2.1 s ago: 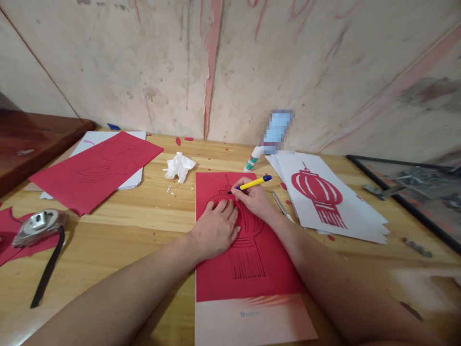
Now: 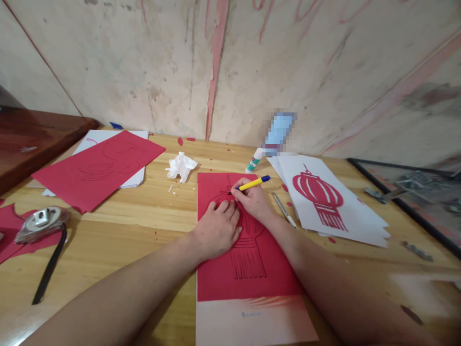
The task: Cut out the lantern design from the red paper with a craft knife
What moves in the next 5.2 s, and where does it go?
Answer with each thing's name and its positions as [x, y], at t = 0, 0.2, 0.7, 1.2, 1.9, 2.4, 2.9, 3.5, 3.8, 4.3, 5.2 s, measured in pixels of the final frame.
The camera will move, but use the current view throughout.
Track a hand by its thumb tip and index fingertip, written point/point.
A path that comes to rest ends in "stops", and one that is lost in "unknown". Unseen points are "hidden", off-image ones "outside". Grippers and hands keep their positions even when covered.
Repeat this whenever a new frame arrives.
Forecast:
yellow and blue pen: [251, 185] [253, 183] [250, 185] [250, 184] [250, 184] [249, 185] [251, 184] [248, 186] [248, 186] [248, 186] [260, 180]
right hand: [231, 190]/[234, 191] [232, 189]/[235, 190] [230, 190]/[233, 191] [231, 191]/[233, 192] [230, 191]/[232, 191] [229, 192]/[231, 192] [229, 191]/[231, 191] [228, 192]/[229, 192] [228, 192]/[229, 192] [228, 192]/[230, 192] [240, 182]/[241, 183]

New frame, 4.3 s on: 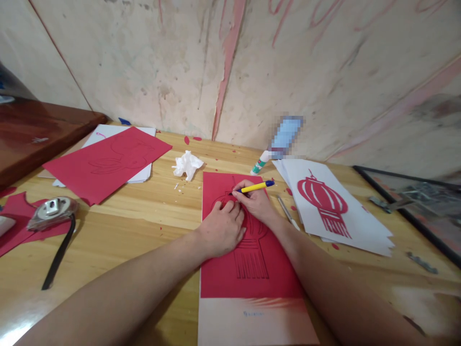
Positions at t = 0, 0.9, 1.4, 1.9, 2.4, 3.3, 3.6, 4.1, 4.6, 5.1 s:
yellow and blue pen: [254, 187] [267, 182] [266, 182] [282, 179] [267, 170] [248, 181] stops
left hand: [246, 228]/[241, 214] [241, 224]/[241, 214] [230, 233]/[233, 220] [229, 233]/[235, 223] [221, 226]/[223, 225] [218, 222]/[224, 222] [219, 220]/[224, 221] [214, 214]/[220, 216] [205, 204]/[215, 205] [203, 201]/[212, 200]
right hand: [233, 193]/[235, 193] [246, 183]/[247, 184] [246, 185]/[247, 184] [256, 181]/[257, 182] [241, 179]/[244, 180] [230, 188]/[232, 190] stops

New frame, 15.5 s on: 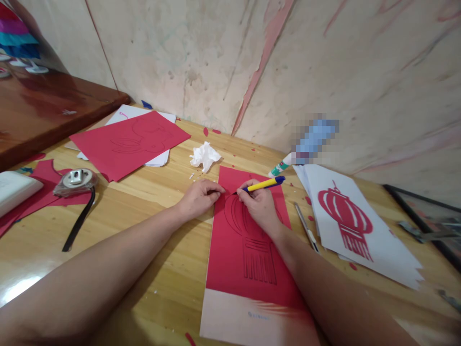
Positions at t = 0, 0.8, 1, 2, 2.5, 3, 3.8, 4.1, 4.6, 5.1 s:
yellow and blue pen: [262, 185] [259, 186] [259, 186] [257, 187] stops
right hand: [237, 190]/[240, 191] [236, 191]/[239, 192] [236, 191]/[239, 192] [234, 193]/[237, 193] [233, 194]/[236, 194] [232, 195]/[235, 195] [232, 195]/[235, 195] stops

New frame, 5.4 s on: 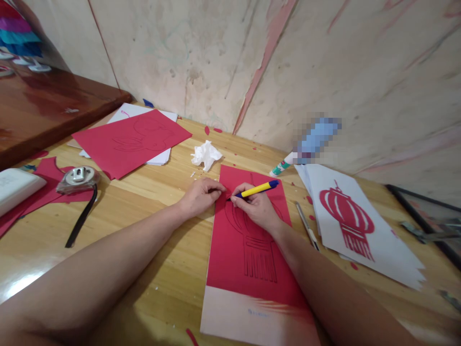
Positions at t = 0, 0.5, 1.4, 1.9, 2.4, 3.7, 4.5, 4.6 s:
yellow and blue pen: [256, 189] [256, 189] [256, 189] [262, 182] [259, 184] [280, 194] [252, 189] [252, 189]
left hand: [218, 193]/[227, 195] [218, 193]/[227, 194] [218, 192]/[227, 194] [216, 196]/[226, 193] [214, 194]/[225, 192] [214, 234]/[218, 230] [213, 234]/[222, 226] [213, 234]/[222, 226]
right hand: [231, 197]/[234, 198] [231, 198]/[234, 198] [232, 198]/[235, 197] [236, 190]/[241, 189] [234, 198]/[239, 194] [250, 194]/[254, 196] [232, 193]/[234, 196] [231, 193]/[233, 196]

